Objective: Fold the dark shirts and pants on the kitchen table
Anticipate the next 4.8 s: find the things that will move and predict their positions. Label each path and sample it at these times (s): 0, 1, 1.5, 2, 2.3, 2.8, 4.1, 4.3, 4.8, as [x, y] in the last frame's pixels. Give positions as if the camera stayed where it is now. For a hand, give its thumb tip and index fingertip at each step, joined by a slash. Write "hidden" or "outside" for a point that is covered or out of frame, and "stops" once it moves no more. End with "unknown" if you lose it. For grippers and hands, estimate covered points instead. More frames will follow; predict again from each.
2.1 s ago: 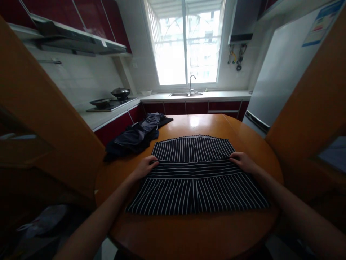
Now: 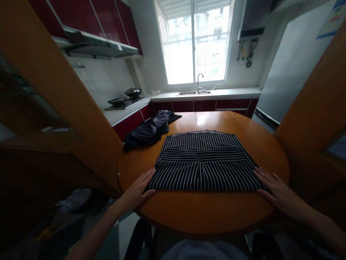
black shirt with white stripes: [203, 160] [203, 166] [203, 162] [201, 149] [200, 149] [200, 145] [199, 150] [198, 148] [200, 147]
left hand: [154, 188]/[157, 171] [147, 195]/[160, 192] [150, 171]/[152, 170] [170, 135]/[167, 136] [169, 136]/[167, 138] [200, 148]/[201, 141] [174, 140]/[173, 136] [169, 140]/[167, 136] [166, 160]/[174, 155]
right hand: [258, 189]/[252, 172] [276, 193]/[261, 187] [269, 165]/[264, 164] [231, 132]/[232, 133] [229, 133]/[230, 133] [203, 147]/[202, 140] [220, 139]/[222, 134] [228, 137]/[230, 133] [243, 157]/[232, 152]

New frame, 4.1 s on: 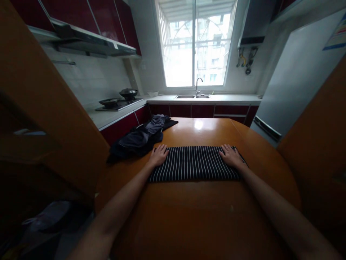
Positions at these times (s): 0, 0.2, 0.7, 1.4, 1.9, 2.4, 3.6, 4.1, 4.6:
black shirt with white stripes: [196, 163] [195, 161] [197, 162] [202, 174] [197, 174] [199, 173] [201, 172] [201, 169] [190, 168]
left hand: [169, 150]/[167, 145] [163, 151]/[161, 146] [157, 178]/[167, 171] [143, 154]/[148, 152] [167, 157]/[165, 158] [196, 166]/[194, 156] [205, 173]/[202, 162] [203, 166]/[201, 155] [193, 181]/[195, 168]
right hand: [220, 151]/[222, 146] [229, 150]/[231, 145] [246, 176]/[234, 170] [263, 151]/[261, 149] unknown

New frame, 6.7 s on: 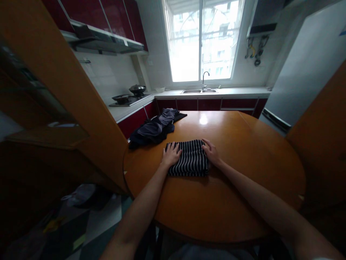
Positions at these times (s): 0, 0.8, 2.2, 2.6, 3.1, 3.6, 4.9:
black shirt with white stripes: [188, 158] [187, 158] [188, 155] [216, 140] [258, 129] [258, 127] [260, 130]
navy polo shirt with white trim: [159, 121] [159, 121] [159, 121] [159, 121] [159, 121] [159, 121] [170, 129]
left hand: [181, 150]/[178, 144] [181, 149]/[179, 144] [174, 162]/[176, 157] [205, 147]/[203, 144] [249, 131]/[246, 133] [245, 135]/[241, 131] [189, 143]/[194, 142]
right hand: [203, 147]/[201, 139] [202, 170]/[196, 159] [202, 173]/[195, 162] [233, 156]/[225, 148] [277, 140]/[271, 134] [271, 140]/[266, 132] [210, 140]/[209, 137]

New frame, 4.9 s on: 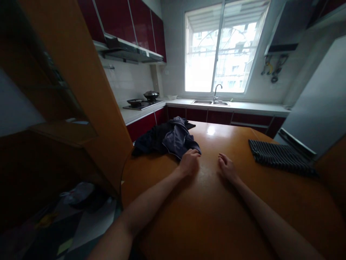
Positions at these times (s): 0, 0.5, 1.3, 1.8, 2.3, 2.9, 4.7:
navy polo shirt with white trim: [177, 139] [204, 163] [182, 153] [227, 172] [223, 175] [203, 182] [202, 186]
left hand: [195, 158]/[201, 158] [197, 155]/[200, 154] [183, 127]/[183, 125] [251, 211]/[248, 205] [223, 156]/[222, 148] [154, 176]/[155, 175] [199, 141]/[200, 138]
right hand: [219, 158]/[218, 154] [217, 167]/[217, 157] [222, 158]/[218, 157] [260, 151]/[254, 155] [235, 168]/[233, 165] [255, 175]/[252, 174] [231, 145]/[233, 140]

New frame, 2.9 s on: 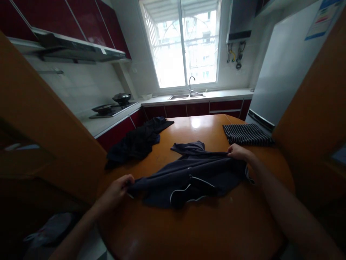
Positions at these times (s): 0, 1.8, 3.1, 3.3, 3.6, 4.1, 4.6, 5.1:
navy polo shirt with white trim: [189, 176] [191, 174] [190, 157] [189, 160] [190, 161] [198, 172] [196, 177] [196, 178]
left hand: [131, 186]/[133, 185] [177, 138]/[179, 135] [164, 181]/[172, 168] [161, 220]/[172, 202] [168, 196]/[173, 197] [146, 191]/[154, 177] [133, 181]/[137, 181] [141, 189]/[146, 191]
right hand: [229, 157]/[228, 157] [208, 135]/[210, 130] [223, 164]/[219, 161] [246, 187]/[236, 184] [255, 170]/[248, 168] [243, 191]/[235, 182] [230, 232]/[223, 241] [219, 254]/[195, 239]

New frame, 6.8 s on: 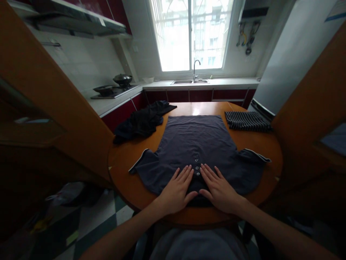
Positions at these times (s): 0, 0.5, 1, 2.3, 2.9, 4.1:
left hand: [196, 193]/[196, 170] [145, 165]/[144, 157] [143, 165]/[140, 168] [173, 164]/[174, 153] [173, 163]/[173, 151] [228, 156]/[222, 140]
right hand: [200, 190]/[198, 170] [184, 176]/[179, 160] [160, 176]/[157, 168] [178, 159]/[175, 157] [252, 157]/[254, 147] [233, 141]/[230, 140]

